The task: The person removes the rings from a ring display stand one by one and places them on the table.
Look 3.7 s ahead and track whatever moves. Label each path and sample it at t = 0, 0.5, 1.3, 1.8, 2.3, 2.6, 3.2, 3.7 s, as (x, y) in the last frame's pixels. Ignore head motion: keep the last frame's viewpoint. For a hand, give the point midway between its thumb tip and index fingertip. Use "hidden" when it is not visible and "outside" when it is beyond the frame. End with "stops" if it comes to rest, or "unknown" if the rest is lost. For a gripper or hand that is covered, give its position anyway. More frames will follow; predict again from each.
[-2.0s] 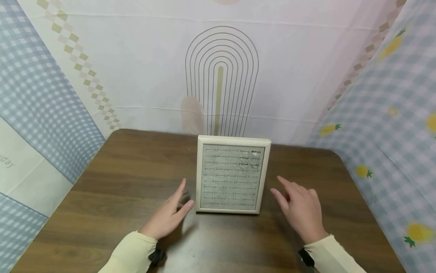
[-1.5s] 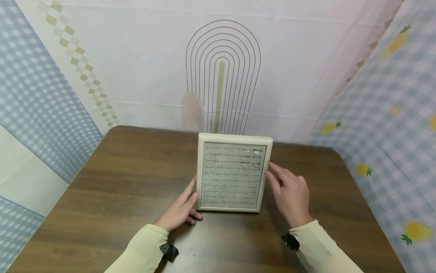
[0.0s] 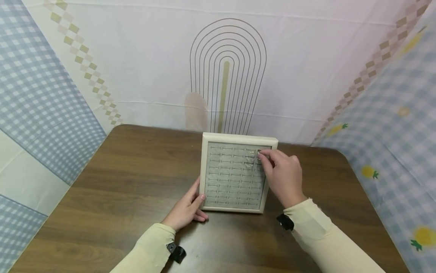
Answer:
gold ring: (260, 152) (260, 152) (259, 153) (260, 154) (265, 156) (268, 158) (274, 162) (278, 167)
right hand: (261, 154) (261, 155) (262, 156) (263, 157) (268, 159) (270, 160) (277, 165) (281, 169)

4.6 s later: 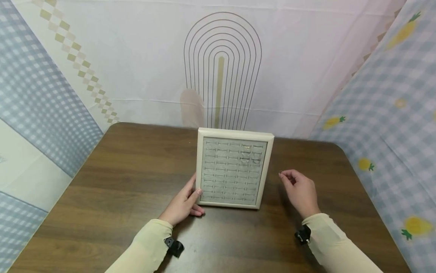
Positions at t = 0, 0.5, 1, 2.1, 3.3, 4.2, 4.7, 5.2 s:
gold ring: (280, 174) (281, 183) stops
right hand: (282, 175) (283, 183) (281, 186) (279, 178) (256, 155) (256, 158) (256, 159) (258, 162)

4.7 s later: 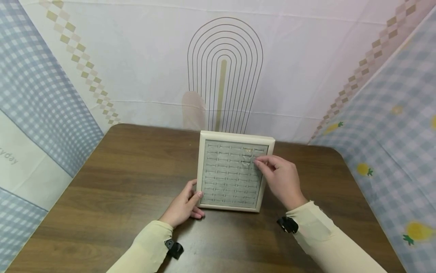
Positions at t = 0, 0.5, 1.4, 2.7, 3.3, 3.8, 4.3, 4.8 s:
silver ring: (256, 159) (260, 161) (267, 165) (276, 181) (279, 191) (280, 196) stops
right hand: (257, 161) (259, 164) (268, 168) (277, 183) (280, 192) (281, 197) (280, 202) (280, 202)

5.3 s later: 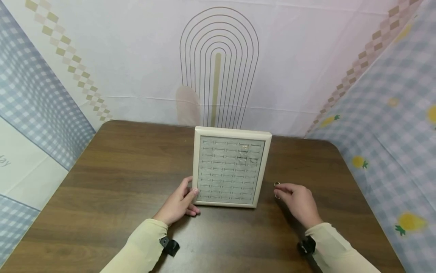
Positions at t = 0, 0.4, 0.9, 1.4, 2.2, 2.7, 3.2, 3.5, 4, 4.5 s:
thin dark ring: (253, 161) (253, 161) (253, 161) (253, 161) (253, 162) (253, 164) (256, 168) (260, 173) (266, 184) (273, 192)
right hand: (276, 188) (274, 181) (268, 172) (257, 165) (254, 164) (254, 167) (257, 171) (262, 175) (268, 185) (273, 193)

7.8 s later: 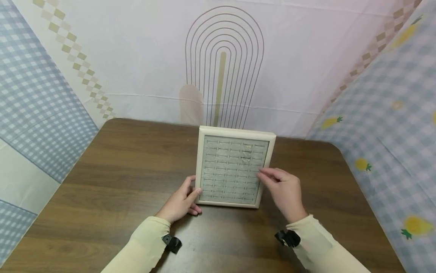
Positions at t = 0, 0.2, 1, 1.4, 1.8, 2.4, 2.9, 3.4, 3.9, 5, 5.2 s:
silver ring: (245, 161) (245, 161) (245, 160) (246, 160) (246, 161) (252, 164) (264, 172) (278, 178) (282, 182) (288, 185) (288, 186)
right hand: (260, 172) (254, 168) (245, 163) (246, 163) (247, 165) (251, 169) (263, 175) (278, 180) (281, 184) (288, 187) (289, 187)

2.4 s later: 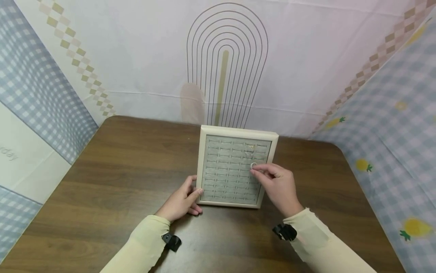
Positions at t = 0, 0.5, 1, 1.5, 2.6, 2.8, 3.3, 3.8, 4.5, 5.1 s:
silver ring: (253, 165) (266, 173) (280, 179) (284, 183) (290, 186) (290, 187) hidden hidden hidden hidden
right hand: (253, 170) (265, 176) (279, 182) (283, 186) (290, 188) (290, 188) (287, 180) (279, 174) (261, 162) (247, 155)

